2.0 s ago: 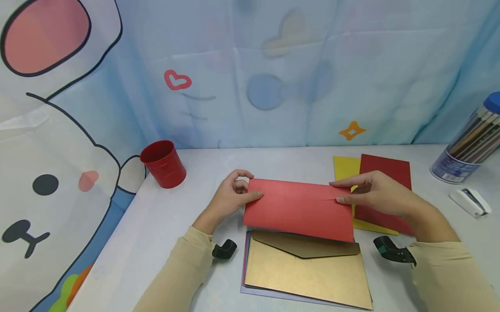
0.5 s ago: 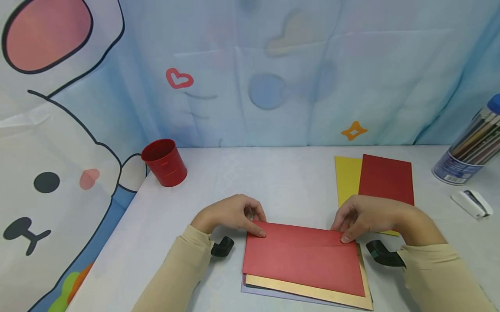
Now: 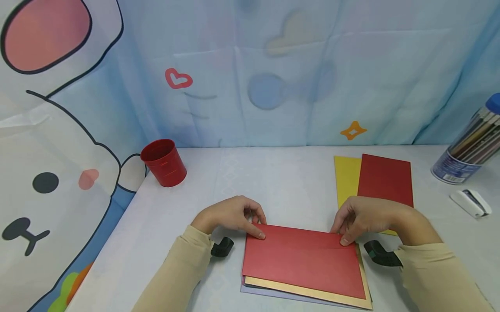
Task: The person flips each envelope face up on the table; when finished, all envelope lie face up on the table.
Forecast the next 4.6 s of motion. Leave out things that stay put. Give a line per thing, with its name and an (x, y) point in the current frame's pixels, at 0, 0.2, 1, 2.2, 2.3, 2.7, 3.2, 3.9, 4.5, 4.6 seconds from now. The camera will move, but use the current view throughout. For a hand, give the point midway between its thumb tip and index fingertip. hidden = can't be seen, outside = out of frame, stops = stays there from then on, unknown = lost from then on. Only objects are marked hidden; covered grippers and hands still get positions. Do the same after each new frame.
red envelope with pointed flap: (386, 189) (386, 189) (386, 189) (381, 190) (381, 190) (380, 190) (371, 185) (358, 178) (321, 180) (316, 181)
right hand: (347, 237) (347, 237) (386, 186) (409, 198) stops

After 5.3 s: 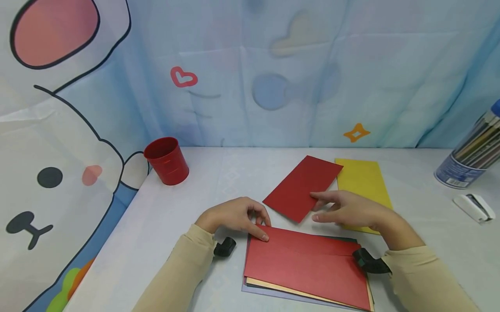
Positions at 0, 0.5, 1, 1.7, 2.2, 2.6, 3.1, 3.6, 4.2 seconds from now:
left hand: (282, 231) (282, 230) (282, 227) (281, 208) (282, 201) stops
right hand: (322, 205) (321, 209) (322, 210) (331, 198) (338, 186) (342, 179) stops

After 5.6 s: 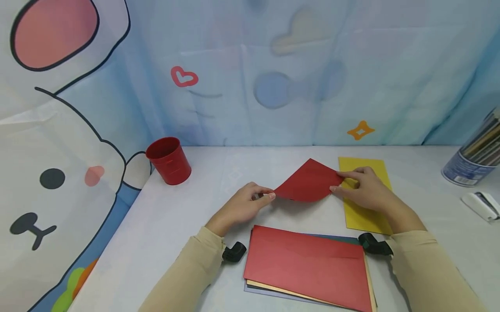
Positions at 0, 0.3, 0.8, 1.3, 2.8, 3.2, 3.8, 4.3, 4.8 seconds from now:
red envelope with pointed flap: (307, 184) (308, 174) (299, 176) (301, 186) (303, 246) (302, 257) (305, 261) stops
left hand: (288, 194) (281, 186) (271, 172) (274, 169) (280, 211) (280, 220) (280, 224) (282, 219) (282, 218)
right hand: (346, 180) (347, 168) (344, 162) (344, 171) (350, 221) (348, 232) (347, 233) (350, 199) (374, 187)

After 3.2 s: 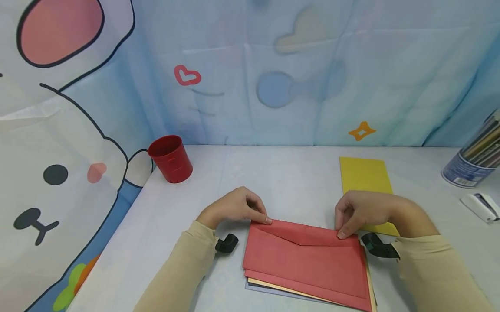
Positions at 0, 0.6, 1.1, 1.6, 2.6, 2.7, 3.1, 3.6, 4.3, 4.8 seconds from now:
yellow envelope: (368, 186) (368, 186) (368, 186) (368, 186) (368, 186) (372, 192) (364, 189) (363, 187) (318, 184) (306, 191)
right hand: (349, 231) (348, 233) (351, 199) (375, 187) (386, 190) (387, 190) (388, 193) (381, 187) (341, 189) (330, 201)

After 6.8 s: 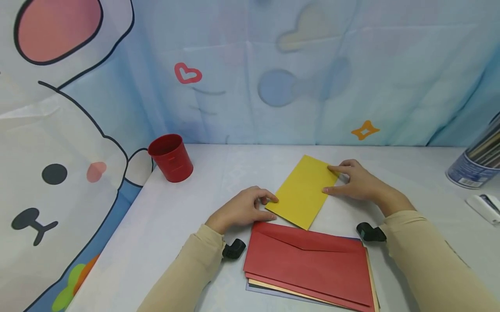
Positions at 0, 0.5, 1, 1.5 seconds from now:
yellow envelope: (304, 192) (304, 191) (304, 188) (309, 181)
left hand: (289, 209) (290, 208) (289, 204) (286, 195)

